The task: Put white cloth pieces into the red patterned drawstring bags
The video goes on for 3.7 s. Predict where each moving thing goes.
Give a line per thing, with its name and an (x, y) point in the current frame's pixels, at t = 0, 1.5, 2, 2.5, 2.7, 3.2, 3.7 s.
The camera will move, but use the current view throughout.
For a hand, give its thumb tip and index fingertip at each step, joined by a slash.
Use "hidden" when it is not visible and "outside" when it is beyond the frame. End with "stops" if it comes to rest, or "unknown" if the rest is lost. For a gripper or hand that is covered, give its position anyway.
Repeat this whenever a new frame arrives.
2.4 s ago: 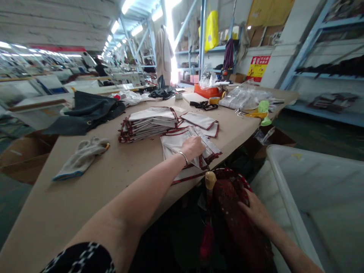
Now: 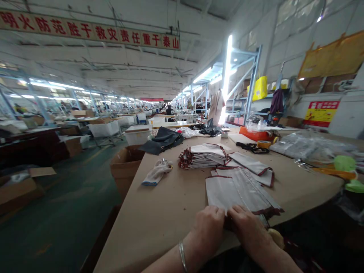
red patterned bag with white lining: (223, 197) (302, 272) (290, 260) (282, 251) (271, 227) (264, 237) outside
red patterned bag with white lining: hidden (253, 188) (253, 188) (253, 188) (253, 188) (253, 188) (243, 189)
left hand: (219, 221)/(223, 221) (280, 245)/(279, 246) unknown
right hand: (235, 219)/(229, 223) (312, 243)/(289, 248) unknown

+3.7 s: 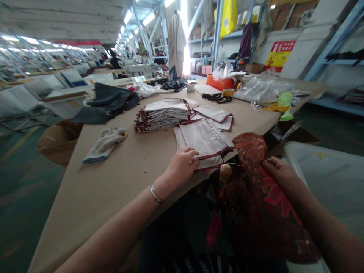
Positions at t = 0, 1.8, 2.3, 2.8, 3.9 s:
red patterned bag with white lining: (270, 197) (254, 230) (254, 230) (254, 230) hidden
red patterned bag with white lining: (200, 140) (235, 177) (226, 171) (220, 167) (245, 216)
left hand: (197, 160)/(200, 157) (223, 171)/(221, 171) unknown
right hand: (261, 162)/(261, 166) (255, 160)/(240, 173) unknown

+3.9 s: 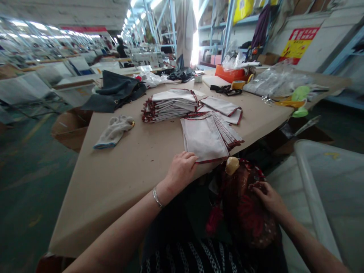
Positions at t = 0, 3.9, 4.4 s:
red patterned bag with white lining: (247, 209) (256, 218) (256, 218)
red patterned bag with white lining: (204, 139) (226, 185) (235, 161)
left hand: (196, 164)/(199, 162) (221, 178)/(222, 175) (225, 162)/(224, 167)
right hand: (254, 184)/(256, 183) (231, 186)/(229, 191) (239, 165)/(232, 155)

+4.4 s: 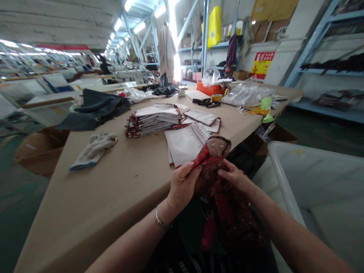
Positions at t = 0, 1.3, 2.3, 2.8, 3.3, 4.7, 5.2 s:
red patterned bag with white lining: (212, 168) (227, 213) stops
red patterned bag with white lining: (183, 144) (183, 144) (178, 149) (177, 149) (176, 144) (213, 182) (217, 190)
left hand: (201, 170)/(202, 175) (185, 165)/(184, 166) (177, 171)/(177, 160) (174, 171)/(177, 174) (166, 163)/(169, 164) (207, 177)/(208, 181) (204, 188)/(208, 187)
right hand: (217, 171)/(212, 162) (194, 156)/(192, 157) (190, 160)/(187, 155) (186, 162)/(184, 162) (196, 141)/(193, 142) unknown

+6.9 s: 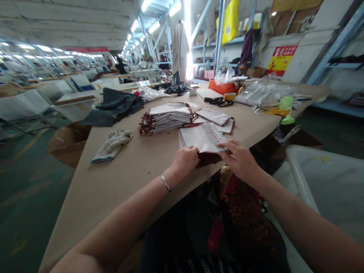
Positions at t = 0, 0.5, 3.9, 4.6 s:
red patterned bag with white lining: (202, 141) (203, 134) (270, 145) (248, 214)
left hand: (196, 154)/(197, 157) (189, 149)/(193, 151) (203, 159)/(203, 157) (201, 153)/(204, 156)
right hand: (219, 153)/(217, 149) (223, 137)/(216, 128) (284, 139)/(270, 136) (242, 170)/(242, 161)

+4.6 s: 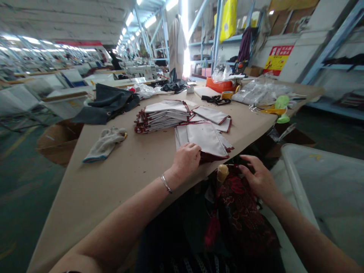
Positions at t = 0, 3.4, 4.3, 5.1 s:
red patterned bag with white lining: (205, 140) (214, 178) (244, 216) (240, 211)
left hand: (198, 152)/(200, 156) (198, 178)/(201, 180) (189, 161)/(190, 163) (181, 148)/(185, 148)
right hand: (238, 169)/(238, 160) (229, 182)/(225, 171) (245, 190)/(246, 181) (212, 136)/(204, 132)

